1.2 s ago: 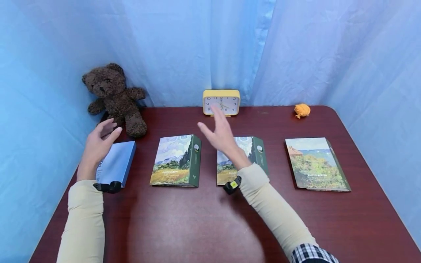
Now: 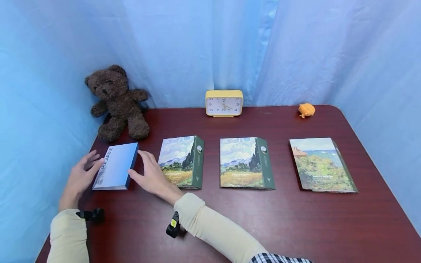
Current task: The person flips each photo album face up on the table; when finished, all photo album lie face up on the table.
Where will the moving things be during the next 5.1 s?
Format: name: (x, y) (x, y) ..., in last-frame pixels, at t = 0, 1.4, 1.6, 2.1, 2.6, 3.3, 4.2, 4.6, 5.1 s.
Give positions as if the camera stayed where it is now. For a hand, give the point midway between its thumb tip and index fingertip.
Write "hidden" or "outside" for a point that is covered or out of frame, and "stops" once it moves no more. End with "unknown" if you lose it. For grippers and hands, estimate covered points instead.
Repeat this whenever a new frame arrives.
blue and white Polaroid photo album: (116, 167) (116, 166) (117, 165) (119, 161) (122, 159) (118, 158) (105, 161) (105, 163) (108, 166)
left hand: (104, 154) (110, 160) (110, 160) (116, 157) (122, 153) (115, 150) (99, 153) (96, 157) (97, 161)
right hand: (138, 159) (131, 167) (129, 166) (125, 159) (132, 153) (130, 151) (118, 163) (114, 170) (121, 172)

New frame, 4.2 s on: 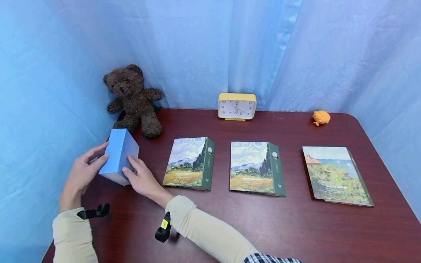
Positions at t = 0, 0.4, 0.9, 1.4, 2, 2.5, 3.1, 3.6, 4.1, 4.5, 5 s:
blue and white Polaroid photo album: (120, 156) (119, 159) (121, 162) (122, 163) stops
left hand: (114, 149) (111, 152) (111, 157) (112, 157) (114, 159) (112, 157) (131, 145) (169, 152) (177, 156) (179, 156) (188, 156)
right hand: (131, 160) (127, 166) (133, 169) (134, 171) (134, 171) (139, 156) (187, 141) (206, 151) (208, 155) (208, 155) (206, 147)

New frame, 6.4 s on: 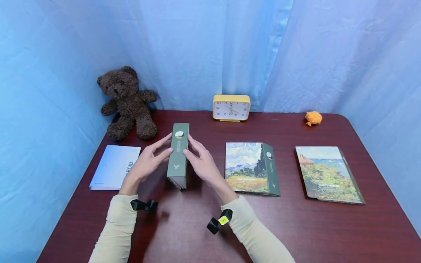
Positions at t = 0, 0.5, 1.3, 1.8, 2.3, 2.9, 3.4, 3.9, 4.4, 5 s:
green photo album with wheat field cover: (178, 156) (173, 156) (164, 161) (165, 164) (165, 166) (164, 166) stops
left hand: (177, 140) (171, 141) (156, 150) (155, 153) (155, 156) (152, 158) (149, 154) (153, 145) (182, 146) (212, 151)
right hand: (189, 141) (183, 146) (177, 158) (177, 162) (177, 164) (176, 166) (178, 164) (192, 156) (221, 150) (259, 154)

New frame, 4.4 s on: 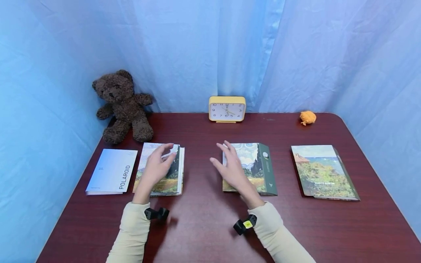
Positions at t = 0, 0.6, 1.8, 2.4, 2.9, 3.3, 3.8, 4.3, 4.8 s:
green photo album with wheat field cover: (248, 169) (248, 169) (248, 168) (248, 163) (248, 161) (245, 159) (238, 158) (227, 157) (218, 158)
left hand: (179, 148) (208, 152) (229, 161) (236, 168) (244, 155) (243, 151) (234, 145) (225, 145) (216, 146)
right hand: (218, 151) (256, 154) (264, 163) (265, 154) (262, 151) (261, 149) (249, 146) (236, 145) (227, 151)

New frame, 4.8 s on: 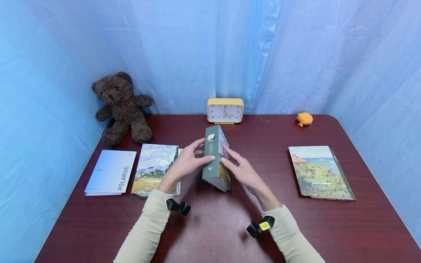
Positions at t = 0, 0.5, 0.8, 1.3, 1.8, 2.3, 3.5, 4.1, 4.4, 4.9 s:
green photo album with wheat field cover: (216, 159) (211, 160) (212, 163) (213, 165) (213, 166) (212, 168) (207, 168) stops
left hand: (214, 146) (205, 150) (204, 153) (202, 157) (201, 159) (200, 160) (192, 161) (191, 155) (197, 153) (219, 151)
right hand: (225, 151) (221, 158) (221, 159) (221, 162) (221, 164) (220, 166) unknown

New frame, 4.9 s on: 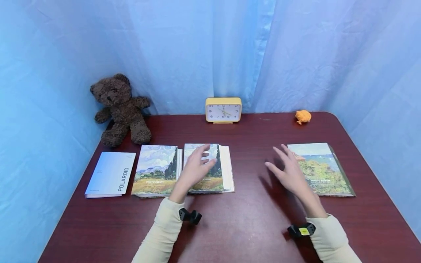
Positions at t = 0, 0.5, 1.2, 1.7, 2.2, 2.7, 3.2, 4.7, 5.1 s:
photo album with seaside cottage cover: (320, 169) (320, 169) (320, 169) (320, 169) (319, 168) (319, 167) (320, 164) (309, 158) (299, 157)
left hand: (217, 151) (250, 162) (281, 171) (299, 172) (300, 173) (303, 174) (302, 172) (300, 161) (292, 150)
right hand: (272, 154) (316, 156) (342, 166) (341, 168) (338, 168) (339, 166) (343, 162) (325, 153) (309, 151)

